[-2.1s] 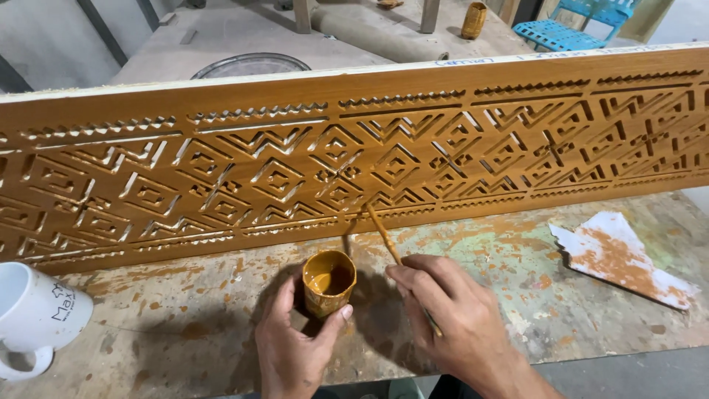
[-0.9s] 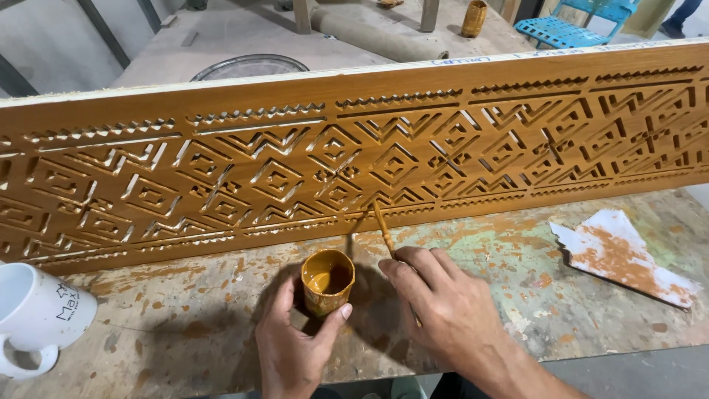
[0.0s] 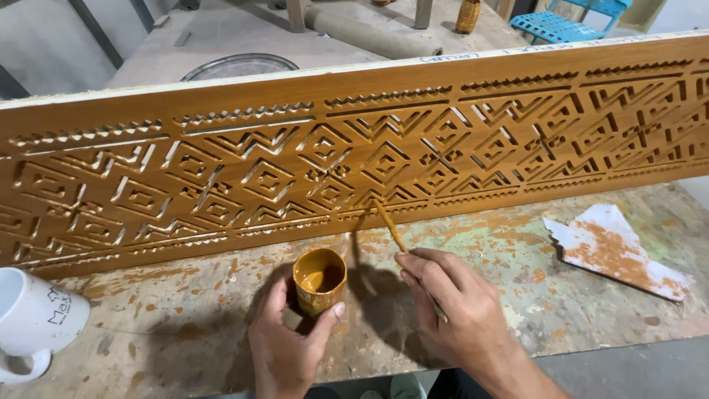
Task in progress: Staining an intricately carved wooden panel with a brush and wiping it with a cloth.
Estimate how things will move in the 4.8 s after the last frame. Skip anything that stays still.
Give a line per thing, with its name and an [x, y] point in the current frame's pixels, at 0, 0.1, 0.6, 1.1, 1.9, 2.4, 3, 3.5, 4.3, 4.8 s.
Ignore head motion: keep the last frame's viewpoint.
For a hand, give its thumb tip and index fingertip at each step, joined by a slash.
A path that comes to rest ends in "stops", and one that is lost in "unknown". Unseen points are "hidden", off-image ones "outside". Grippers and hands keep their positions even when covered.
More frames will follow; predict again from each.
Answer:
thin paintbrush: [405, 255] [403, 254] [415, 249] [421, 254] [413, 253] [437, 261] [415, 244] [421, 255] [410, 263] [384, 257]
left hand: [337, 304]/[305, 271] [337, 303]/[307, 272] [339, 301]/[309, 270] [338, 300]/[307, 269] [339, 303]/[307, 272] [339, 303]/[309, 275] [339, 302]/[310, 271] [340, 303]/[305, 271] [331, 306]/[291, 271] [326, 309]/[290, 271]
right hand: [408, 276]/[403, 258] [405, 274]/[400, 256] [414, 263]/[412, 250] [419, 269]/[420, 259] [424, 276]/[404, 255] [448, 285]/[428, 266] [423, 266]/[405, 247] [435, 276]/[415, 259] [425, 272]/[411, 261] [395, 265]/[386, 247]

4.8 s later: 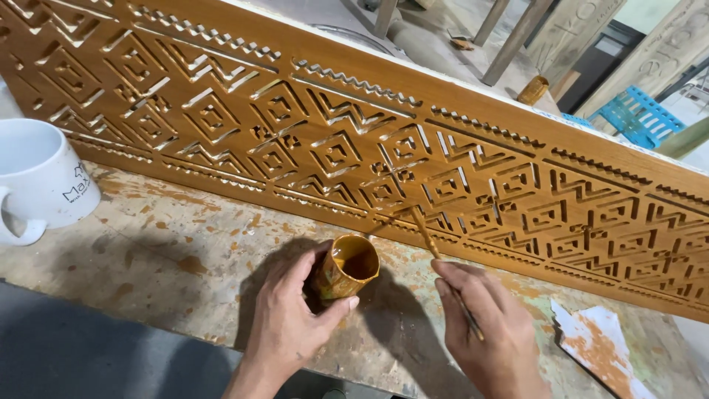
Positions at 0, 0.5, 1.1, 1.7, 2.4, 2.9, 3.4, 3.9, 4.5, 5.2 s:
small stain-coated cup: [348, 267] [346, 268] [348, 267] [348, 267] [351, 267] [349, 278] [368, 283] [350, 264] [329, 254] [335, 252]
thin paintbrush: [444, 272] [422, 269] [442, 278] [427, 287] [461, 283] [409, 292] [367, 257] stops
stained white cloth: [598, 349] [598, 349] [598, 349] [598, 349] [598, 349] [598, 349] [605, 322] [615, 282] [457, 244] [539, 256]
left hand: [353, 299]/[330, 250] [351, 300]/[327, 247] [353, 300]/[328, 247] [355, 299]/[331, 248] [360, 298]/[336, 254] [360, 308]/[338, 258] [372, 315]/[346, 250] [358, 295]/[335, 245] [342, 288]/[322, 242] [352, 287]/[331, 250]
right hand: [442, 283]/[444, 263] [419, 285]/[418, 270] [441, 292]/[437, 276] [426, 298]/[423, 286] [467, 306]/[469, 291] [426, 349]/[436, 283] [535, 324]/[539, 318] [613, 305]/[635, 309] [460, 260]/[437, 243] [538, 270]/[510, 251]

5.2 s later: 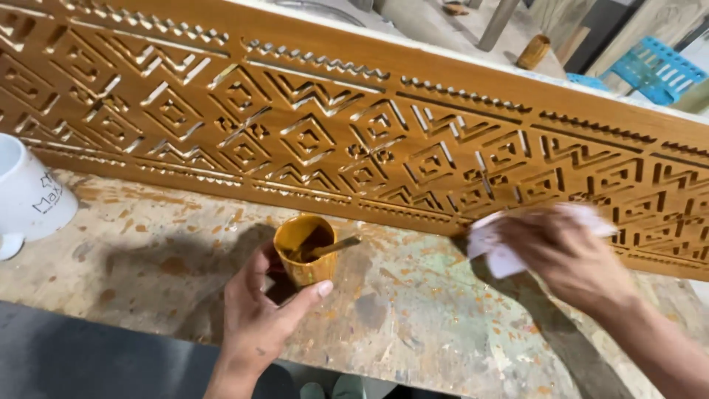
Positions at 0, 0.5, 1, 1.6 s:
small stain-coated cup: [307, 250] [315, 257] [302, 256] [332, 262]
stained white cloth: [532, 236] [411, 182] [613, 202] [519, 232]
left hand: [325, 285]/[304, 249] [332, 288]/[312, 250] [321, 289]/[301, 246] [346, 295]/[326, 247]
right hand: [535, 250]/[503, 232] [420, 204]/[395, 176] [576, 234]/[567, 208] [524, 270]/[500, 240]

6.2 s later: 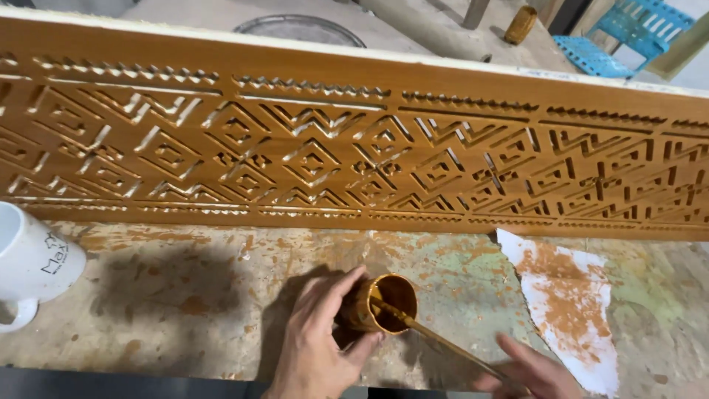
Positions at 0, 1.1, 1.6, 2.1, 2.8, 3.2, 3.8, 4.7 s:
small stain-coated cup: [380, 304] [372, 289] [365, 279] [352, 274] stops
thin paintbrush: [449, 346] [506, 326] [498, 340] [520, 300] [450, 284] [424, 282] [443, 280] [433, 287]
left hand: [376, 336]/[360, 268] [364, 317]/[349, 254] [360, 307]/[339, 246] [352, 298]/[327, 250] [352, 295]/[330, 250] [352, 293]/[330, 248] [354, 299]/[330, 249] [359, 297]/[335, 252]
right hand: outside/[502, 376] [593, 347]/[569, 340] [543, 380]/[532, 360] [525, 309]/[522, 299] [451, 273]/[453, 273] [418, 280]/[423, 276] [438, 273]/[451, 273] [426, 285]/[430, 287]

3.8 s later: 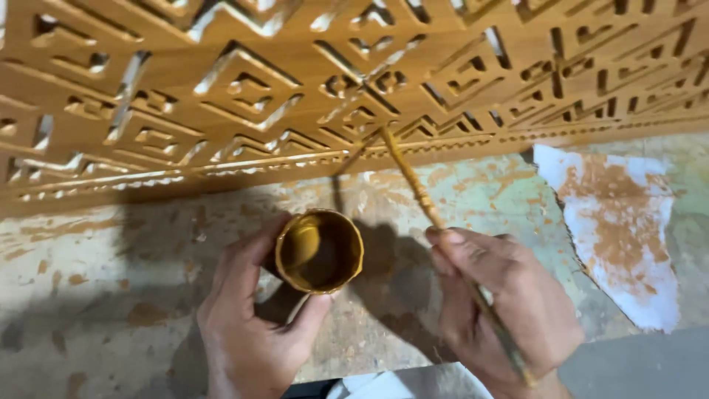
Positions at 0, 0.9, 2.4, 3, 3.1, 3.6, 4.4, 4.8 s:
small stain-coated cup: [318, 253] [312, 252] [281, 245] [278, 243] [279, 243] [280, 245] [288, 243] [289, 242]
thin paintbrush: [452, 252] [435, 260] [404, 253] [392, 246] [409, 250] [449, 244] [479, 230] [496, 228]
left hand: [324, 280]/[276, 220] [332, 278]/[286, 222] [319, 278]/[268, 226] [314, 280]/[267, 225] [315, 278]/[266, 226] [317, 281]/[270, 231] [321, 279]/[288, 231] [321, 276]/[288, 226]
right hand: [442, 239]/[465, 241] [425, 255]/[432, 262] [396, 247]/[422, 249] [383, 243]/[413, 250] [395, 245]/[420, 250] [443, 247]/[455, 243] [473, 242]/[481, 219] [483, 240]/[506, 228]

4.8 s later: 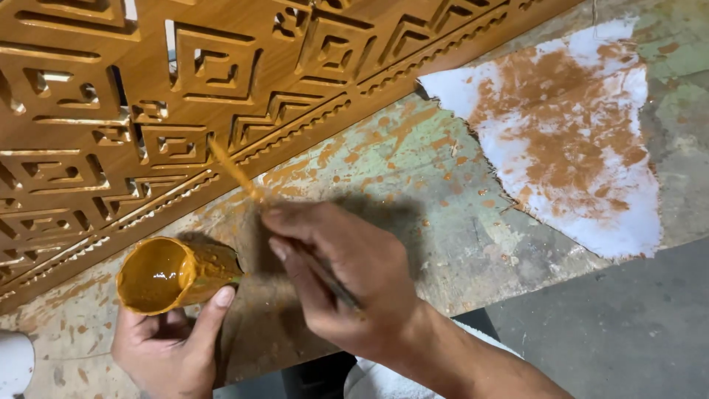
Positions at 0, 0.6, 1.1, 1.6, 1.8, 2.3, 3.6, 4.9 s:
small stain-coated cup: [175, 275] [174, 280] [171, 286] [159, 310] [161, 315] [149, 301] [138, 296] [153, 284]
thin paintbrush: [284, 222] [216, 263] [242, 264] [373, 268] [266, 331] [444, 228] [172, 284] [189, 270]
left hand: [223, 293]/[170, 261] [220, 298]/[166, 268] [202, 308]/[135, 276] [186, 328]/[83, 289] [186, 330]/[84, 290] [181, 322]/[84, 285] [167, 318]/[88, 285] [183, 308]/[105, 274]
right hand: [285, 235]/[281, 221] [221, 279]/[206, 267] [250, 270]/[242, 269] [422, 293]/[398, 277] [257, 344]/[251, 324] [510, 230]/[476, 236] [175, 275]/[166, 280] [194, 269]/[184, 272]

